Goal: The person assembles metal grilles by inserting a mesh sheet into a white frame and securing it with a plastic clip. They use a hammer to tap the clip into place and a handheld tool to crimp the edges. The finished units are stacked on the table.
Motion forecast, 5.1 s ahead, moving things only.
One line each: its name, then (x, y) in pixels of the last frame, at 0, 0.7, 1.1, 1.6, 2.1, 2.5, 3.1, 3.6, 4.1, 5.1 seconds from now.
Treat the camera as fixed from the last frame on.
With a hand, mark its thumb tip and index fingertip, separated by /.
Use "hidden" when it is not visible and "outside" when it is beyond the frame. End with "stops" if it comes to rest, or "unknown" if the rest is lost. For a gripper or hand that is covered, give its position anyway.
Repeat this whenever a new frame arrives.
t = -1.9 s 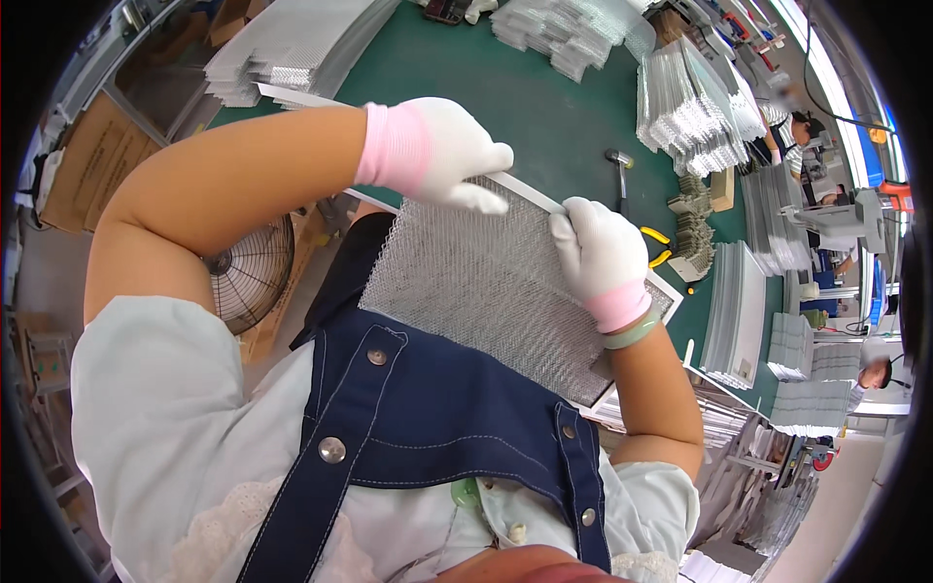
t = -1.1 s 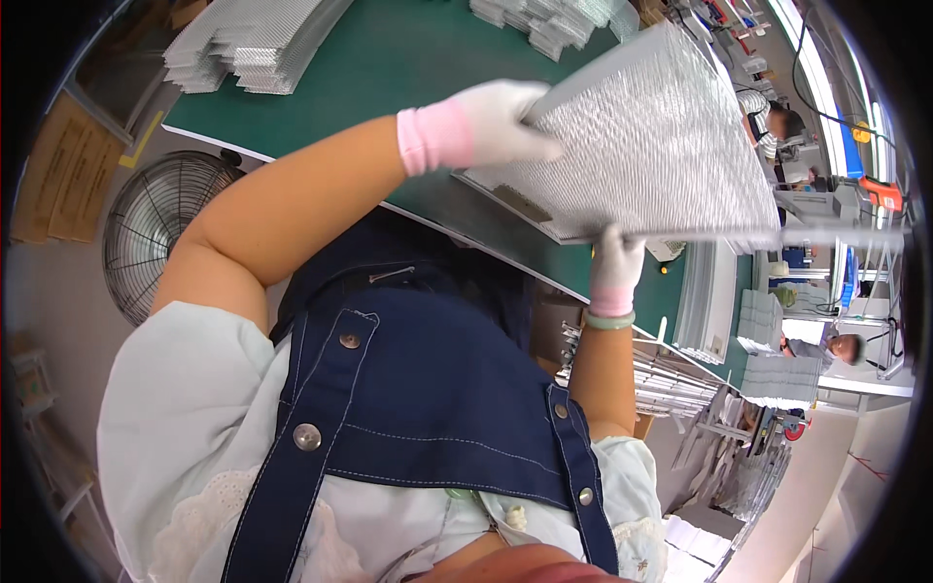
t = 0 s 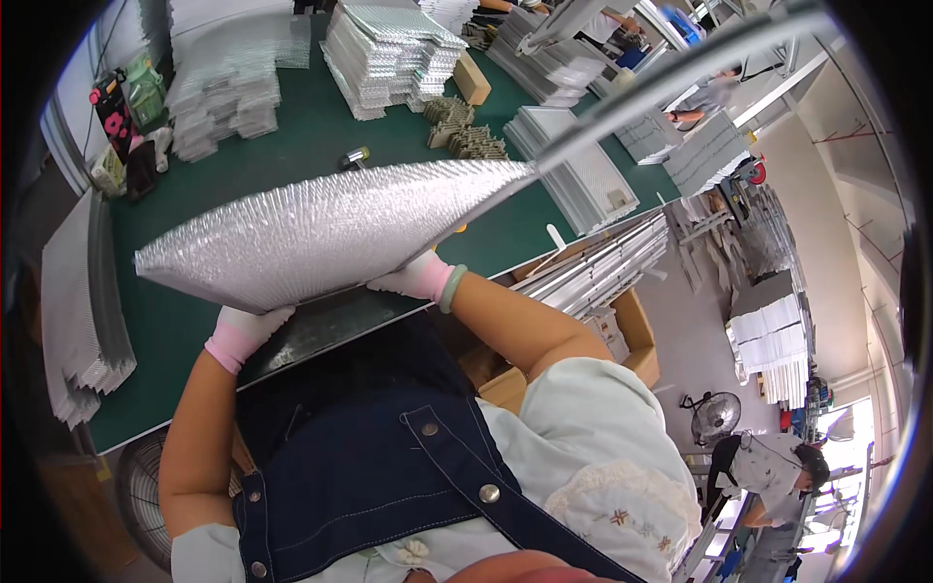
framed metal mesh grille: (328, 236) (336, 293) (333, 190) (370, 174) (359, 186) (338, 173) (321, 182) (400, 415) (398, 412) (357, 183)
left hand: (286, 311)/(283, 289) (290, 317)/(288, 295) (293, 295)/(288, 273) (289, 298)/(285, 266) (269, 202)/(272, 163) (247, 113)/(240, 99) (244, 109)/(248, 71) (333, 410)/(332, 378) (331, 408)/(332, 376) (289, 305)/(284, 284)
right hand: (375, 288)/(365, 265) (368, 284)/(362, 271) (373, 290)/(369, 255) (383, 277)/(377, 255) (381, 286)/(372, 265) (379, 283)/(371, 257) (467, 92)/(474, 78) (411, 324)/(392, 322) (408, 327)/(392, 320) (392, 248)/(381, 220)

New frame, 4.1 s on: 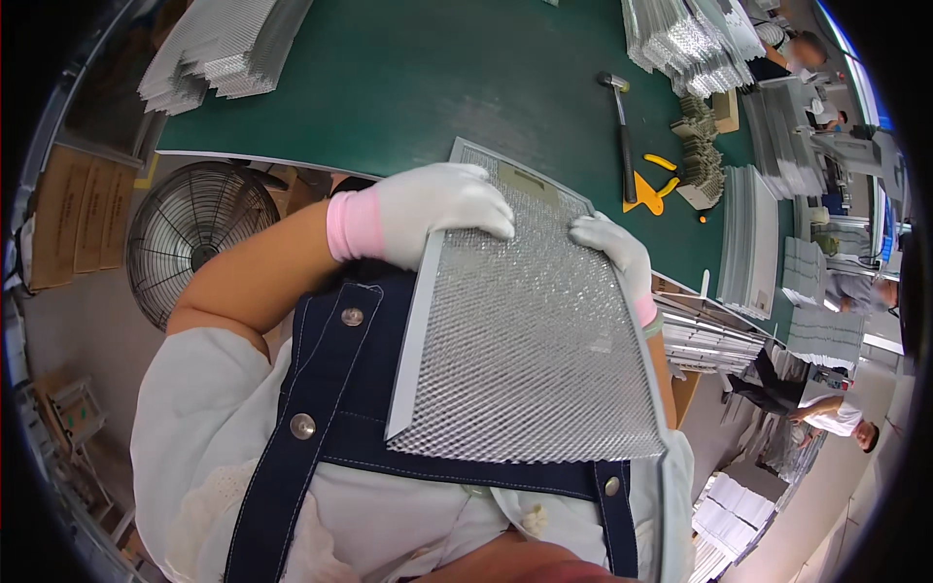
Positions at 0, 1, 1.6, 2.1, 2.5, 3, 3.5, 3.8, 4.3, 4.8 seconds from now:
framed metal mesh grille: (525, 313) (631, 106) (627, 95) (661, 88) (674, 83) (670, 89) (666, 75) (659, 75) (626, 156) (598, 177)
left hand: (479, 263)/(508, 236) (484, 146)/(493, 126) outside outside outside outside outside outside (638, 52)/(636, 57) (633, 64)/(624, 23)
right hand: (583, 251)/(575, 234) (615, 179)/(621, 149) (604, 183)/(611, 147) (761, 129)/(762, 133) (775, 126)/(812, 132) (757, 132)/(829, 132) (773, 128)/(804, 95) (759, 96)/(766, 56) (739, 155)/(746, 122) (695, 159)/(698, 139)

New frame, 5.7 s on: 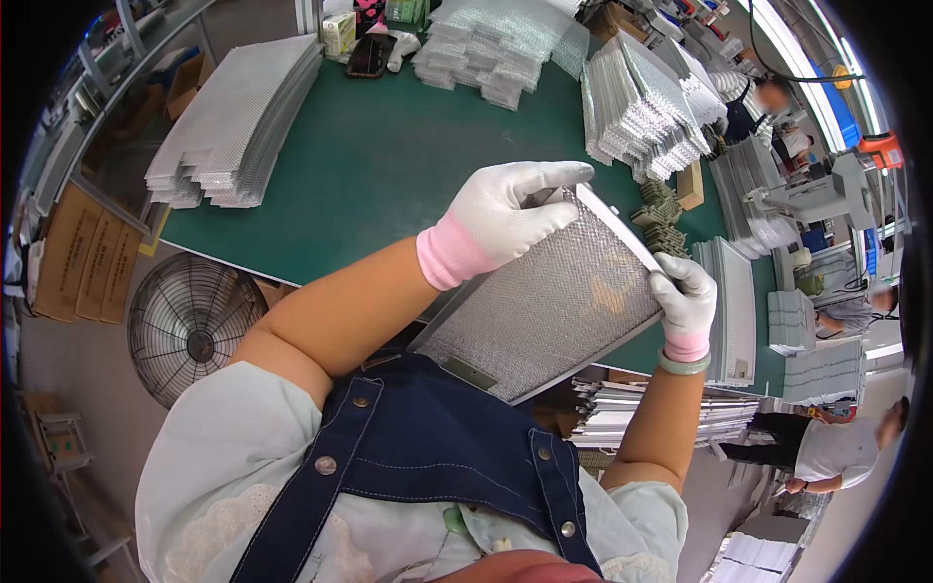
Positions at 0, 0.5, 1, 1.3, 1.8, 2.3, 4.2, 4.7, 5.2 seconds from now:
framed metal mesh grille: (542, 299) (534, 312) (514, 315) (568, 306) (513, 185) (514, 185) (524, 172) (525, 200) (522, 195)
hammer with black grip: (569, 193) (569, 193) (569, 193) (569, 193) (569, 193) (626, 203) (614, 315) stops
orange power driver with grey feeder: (828, 192) (828, 192) (828, 192) (828, 192) (828, 192) (828, 192) (793, 121) (783, 166) (757, 241)
left hand: (571, 218)/(582, 174) (571, 221)/(576, 176) (549, 232)/(533, 163) (572, 257)/(578, 194) (582, 321)/(579, 266) (574, 314)/(577, 276) (570, 321)/(606, 273) (608, 315)/(591, 279) (611, 310)/(620, 280)
right hand: (649, 279)/(656, 259) (589, 220)/(610, 200) (567, 223)/(582, 205) (638, 237)/(645, 223) (550, 325)/(550, 279) (605, 233)/(613, 230) unknown

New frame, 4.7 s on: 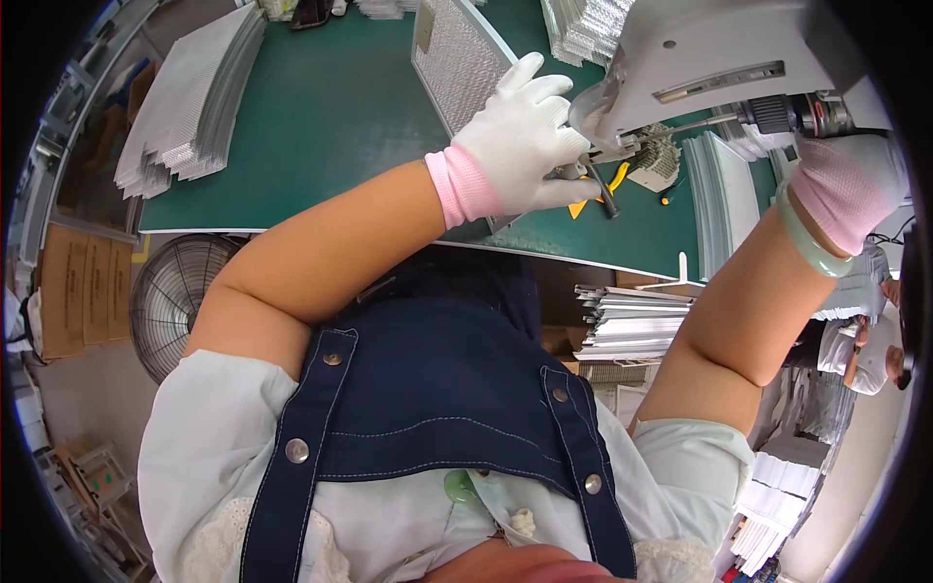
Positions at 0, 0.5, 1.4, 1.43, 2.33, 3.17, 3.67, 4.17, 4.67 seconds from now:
framed metal mesh grille: (474, 87) (470, 84) (476, 93) (475, 93) (396, 191) (553, 298) (574, 249) (574, 243) (575, 260)
orange power driver with grey feeder: (752, 19) (726, 78) (703, 63) (702, 63) (738, 79) (644, 124) (722, 121) (728, 116) (735, 111)
left hand: (588, 194)/(562, 158) (590, 189)/(594, 155) (588, 181)/(590, 145) (585, 182)/(586, 146) (353, 107)/(342, 95) (498, 297)/(507, 284) (548, 219)/(542, 202) (542, 193)/(542, 190) (578, 226)/(552, 207)

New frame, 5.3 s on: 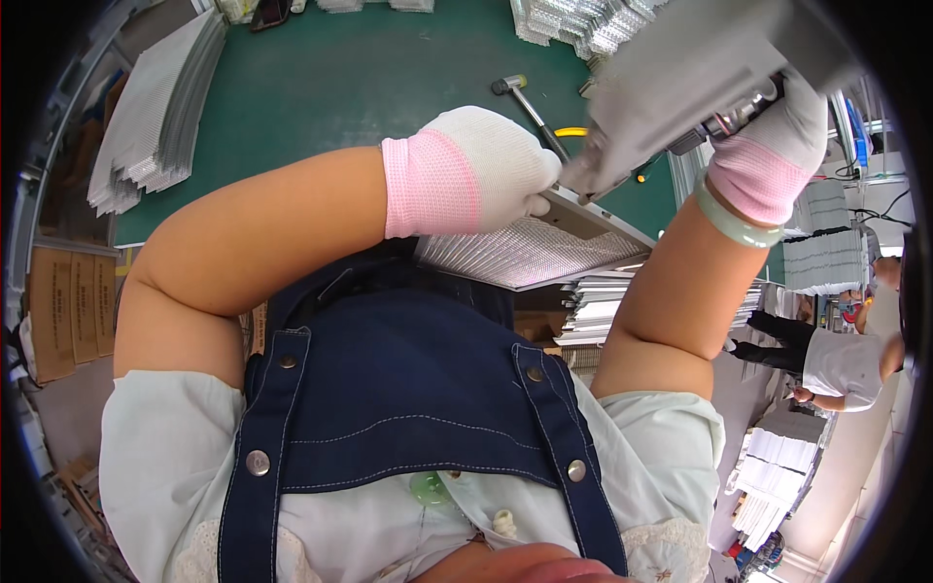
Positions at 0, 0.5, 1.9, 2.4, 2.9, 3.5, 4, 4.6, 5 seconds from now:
framed metal mesh grille: (532, 245) (548, 153) (394, 86) (388, 90) (444, 75) (720, 189) stops
hammer with black grip: (539, 124) hidden (530, 123) outside (554, 108) stops
orange power driver with grey feeder: (692, 80) (764, 57) (774, 49) stops
left hand: (524, 203)/(521, 183) (509, 75)/(536, 54) (319, 170)/(339, 130) (309, 177)/(328, 140) (445, 174)/(424, 69) (414, 142)/(413, 113) (154, 97)/(143, 77) (121, 182)/(119, 178) (88, 165)/(91, 172)

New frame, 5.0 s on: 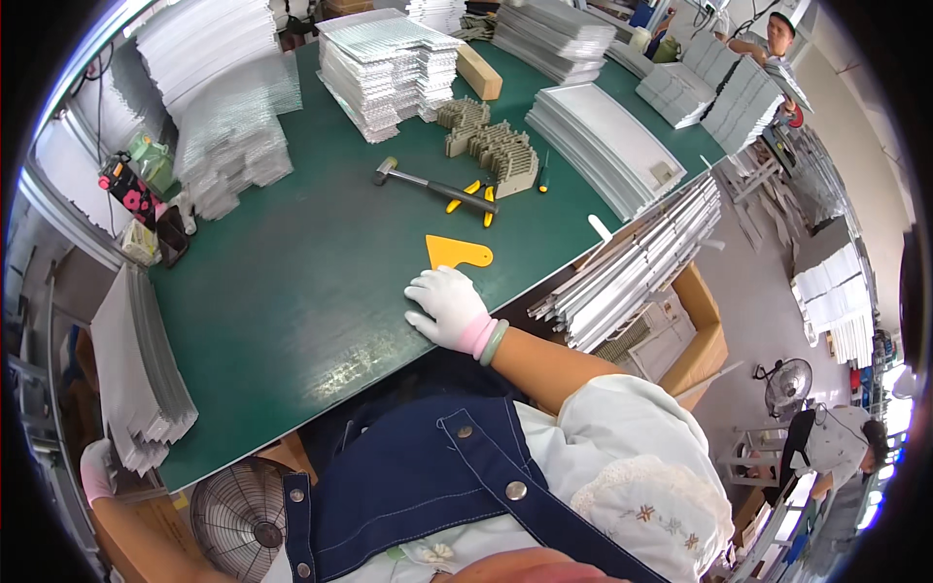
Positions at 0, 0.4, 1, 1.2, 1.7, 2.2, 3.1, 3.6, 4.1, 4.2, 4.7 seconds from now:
fine notched mesh sheet: (124, 364) (173, 317) (334, 294) stops
coarse notched mesh sheet: hidden hidden (315, 59) (315, 59) (277, 21) (371, 237) (366, 198) (398, 224) (386, 247) stops
coarse notched mesh sheet: hidden hidden (167, 154) (167, 154) (167, 154) (206, 154) (248, 156) (266, 138) (256, 136) (253, 136) (263, 144)
left hand: (103, 442)/(109, 446) (200, 414)/(175, 388) (201, 245)/(179, 224) (217, 175)/(188, 153) (195, 154)/(187, 151) (300, 338)/(275, 325) (216, 165)/(202, 135) (182, 144)/(182, 139) (181, 152)/(182, 149) (176, 162)/(179, 157) (190, 151)/(190, 145)
right hand: (409, 317)/(415, 300) (417, 283)/(415, 257) (335, 256)/(332, 230) (292, 90)/(305, 96) (296, 27)/(297, 17) (405, 301)/(413, 287) (444, 231)/(439, 217) (492, 245)/(475, 240) (490, 244)/(469, 242) stops

